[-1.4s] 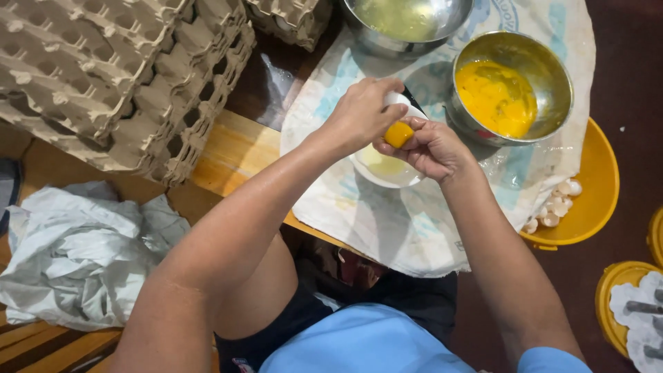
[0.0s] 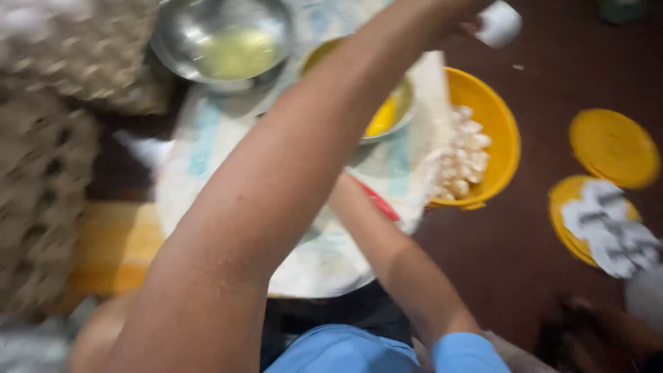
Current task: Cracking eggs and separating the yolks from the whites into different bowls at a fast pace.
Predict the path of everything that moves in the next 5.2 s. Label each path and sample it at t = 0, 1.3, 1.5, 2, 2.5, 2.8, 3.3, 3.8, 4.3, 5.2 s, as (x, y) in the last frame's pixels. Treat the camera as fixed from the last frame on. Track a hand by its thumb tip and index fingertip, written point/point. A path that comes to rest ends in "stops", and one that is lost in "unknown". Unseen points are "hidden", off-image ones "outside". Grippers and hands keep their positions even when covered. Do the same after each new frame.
left hand: (469, 5)/outside (265, 139)/(279, 149) (264, 138)/(279, 151) (269, 151)/(277, 156) (251, 148)/(261, 161) (269, 139)/(278, 146) (260, 136)/(279, 152) (252, 129)/(263, 147) (262, 134)/(278, 142) (230, 130)/(242, 134)
right hand: (282, 146)/(267, 139) (273, 152)/(244, 145) (284, 146)/(254, 140) (283, 178)/(261, 157) (289, 169)/(265, 147) (287, 164)/(269, 147) (293, 150)/(257, 132) (271, 182)/(251, 156) (283, 152)/(265, 141) (288, 174)/(261, 150)

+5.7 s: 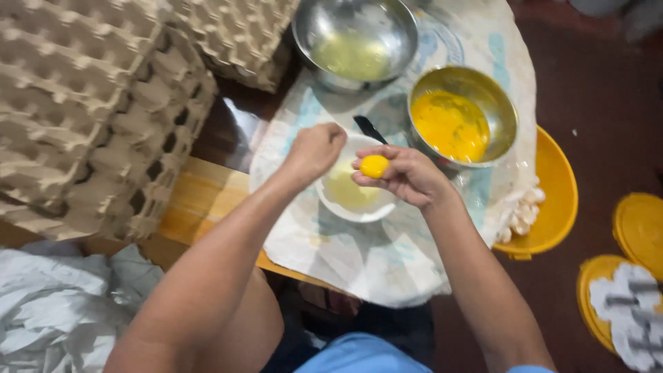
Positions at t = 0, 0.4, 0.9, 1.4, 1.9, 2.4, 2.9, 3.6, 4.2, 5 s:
knife with red handle and black blade: (377, 137) (377, 137) (377, 137) (377, 137) (377, 137) (377, 137) (417, 191) (390, 163) (400, 157) (419, 179)
egg yolk: (374, 166) (374, 79) (387, 33) (480, 110) (463, 104) hidden hidden hidden hidden hidden
white egg: hidden hidden hidden hidden hidden hidden (344, 119) (357, 151) (360, 150) (364, 157)
left hand: (344, 134)/(344, 135) (350, 153)/(349, 158) (366, 176)/(366, 180) (192, 4)/(191, 5) outside outside (344, 106)/(340, 113) (345, 141)/(352, 147) (350, 132)/(362, 149) (362, 140)/(368, 153)
right hand: (383, 177)/(362, 153) (383, 92)/(362, 65) (393, 50)/(377, 16) (486, 121)/(474, 99) (470, 109)/(456, 91) (485, 96)/(468, 72) (420, 199)/(425, 195) (411, 179)/(410, 170) (418, 177)/(417, 175) (430, 189)/(434, 180)

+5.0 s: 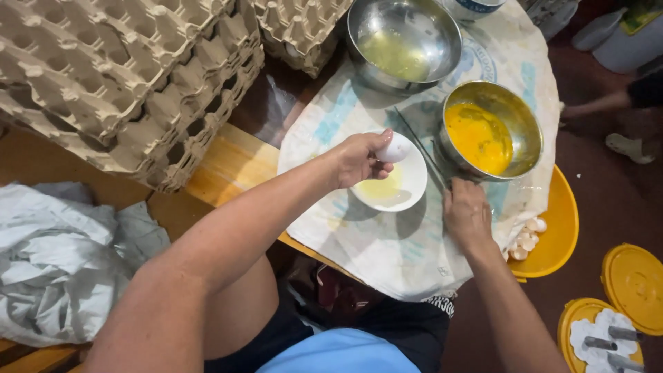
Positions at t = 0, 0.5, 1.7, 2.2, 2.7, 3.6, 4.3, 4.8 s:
white egg: (392, 148) (393, 159) (394, 162) (393, 162) (393, 155) (393, 145) stops
small white eggshell piece: hidden hidden hidden (409, 148) (415, 145) (429, 147) hidden hidden
egg yolk: hidden hidden hidden (397, 159) (395, 152) (395, 143) (399, 146) (395, 148)
left hand: (393, 130)/(395, 145) (396, 140)/(394, 155) (397, 153)/(400, 166) (390, 153)/(396, 163) (384, 143)/(398, 149) (386, 133)/(395, 144) (391, 138)/(400, 148) (387, 135)/(402, 140)
right hand: (447, 190)/(451, 183) (395, 161)/(394, 149) (395, 166)/(397, 155) (404, 154)/(406, 150) (414, 148)/(412, 138) (437, 154)/(440, 158) (594, 171)/(615, 144) (404, 166)/(402, 136)

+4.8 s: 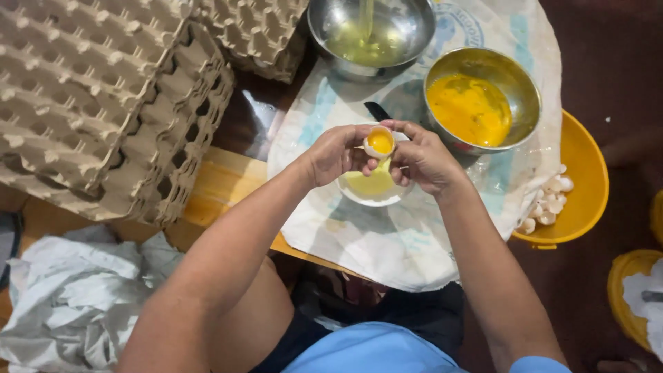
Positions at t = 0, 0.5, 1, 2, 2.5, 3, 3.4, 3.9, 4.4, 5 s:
white egg: (379, 142) (370, 135) (366, 136) (383, 120) (376, 114) (369, 108) (365, 104) outside hidden hidden
egg yolk: (380, 141) (370, 133) (367, 135) (384, 158) (384, 156) (385, 154) (378, 156) (381, 153) (384, 149) (377, 137)
left hand: (368, 130)/(387, 131) (358, 125)/(374, 126) (353, 128)/(370, 127) (389, 123)/(386, 106) (355, 150)/(350, 135) (344, 147)/(346, 132) (366, 112)/(365, 90) outside (360, 88)/(363, 92) (369, 119)/(374, 125)
right hand: (394, 157)/(387, 126) (392, 144)/(390, 114) (390, 154)/(392, 121) (388, 164)/(385, 141) (389, 166)/(376, 140) (392, 168)/(377, 141) (379, 163)/(370, 142) (372, 170)/(369, 147) (391, 165)/(374, 136) (387, 143)/(369, 120)

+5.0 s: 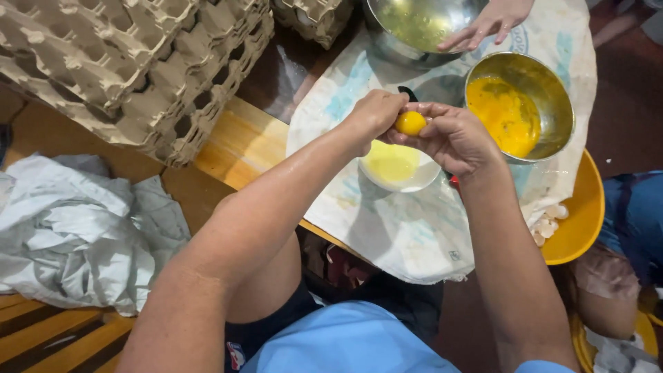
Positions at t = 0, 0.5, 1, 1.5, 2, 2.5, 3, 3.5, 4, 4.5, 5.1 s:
egg yolk: (410, 123) (397, 138) (392, 137) (387, 137) (398, 141) (385, 135) (392, 136) (406, 143) (409, 133) (385, 134) (412, 138)
left hand: (407, 103)/(408, 111) (404, 101)/(415, 127) (409, 100)/(415, 129) (402, 106)/(406, 134) (421, 112)/(419, 138) (408, 109)/(408, 130) (415, 109)/(414, 129) (409, 91)/(408, 106) (409, 103)/(419, 119) (394, 100)/(405, 126) (408, 83)/(403, 97)
right hand: (420, 131)/(407, 104) (450, 125)/(425, 99) (426, 102)/(417, 138) (479, 60)/(466, 68) (421, 113)/(407, 134) (444, 90)/(455, 119) (416, 143)/(405, 125) (414, 155)/(400, 123) (423, 136)/(409, 113) (421, 134)/(410, 106) (418, 153)/(404, 121)

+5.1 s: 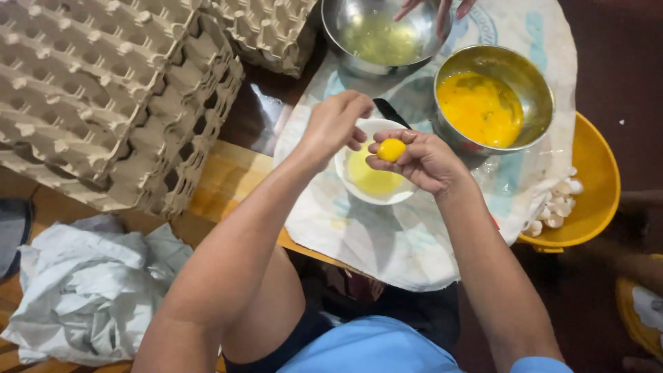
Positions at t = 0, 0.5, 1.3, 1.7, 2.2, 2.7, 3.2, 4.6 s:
knife with red handle and black blade: (398, 119) (398, 119) (398, 119) (398, 119) (398, 119) (398, 119) (444, 164) (428, 169)
white egg: hidden hidden outside outside outside (270, 56) (367, 125) (389, 129)
left hand: (371, 101)/(371, 114) (358, 118)/(359, 125) outside outside outside unknown
right hand: (399, 163)/(380, 134) (399, 158)/(380, 131) (507, 111)/(498, 88) (493, 106)/(494, 82) (498, 105)/(496, 84) (486, 107)/(485, 100) (448, 179)/(447, 173) (453, 173)/(450, 167)

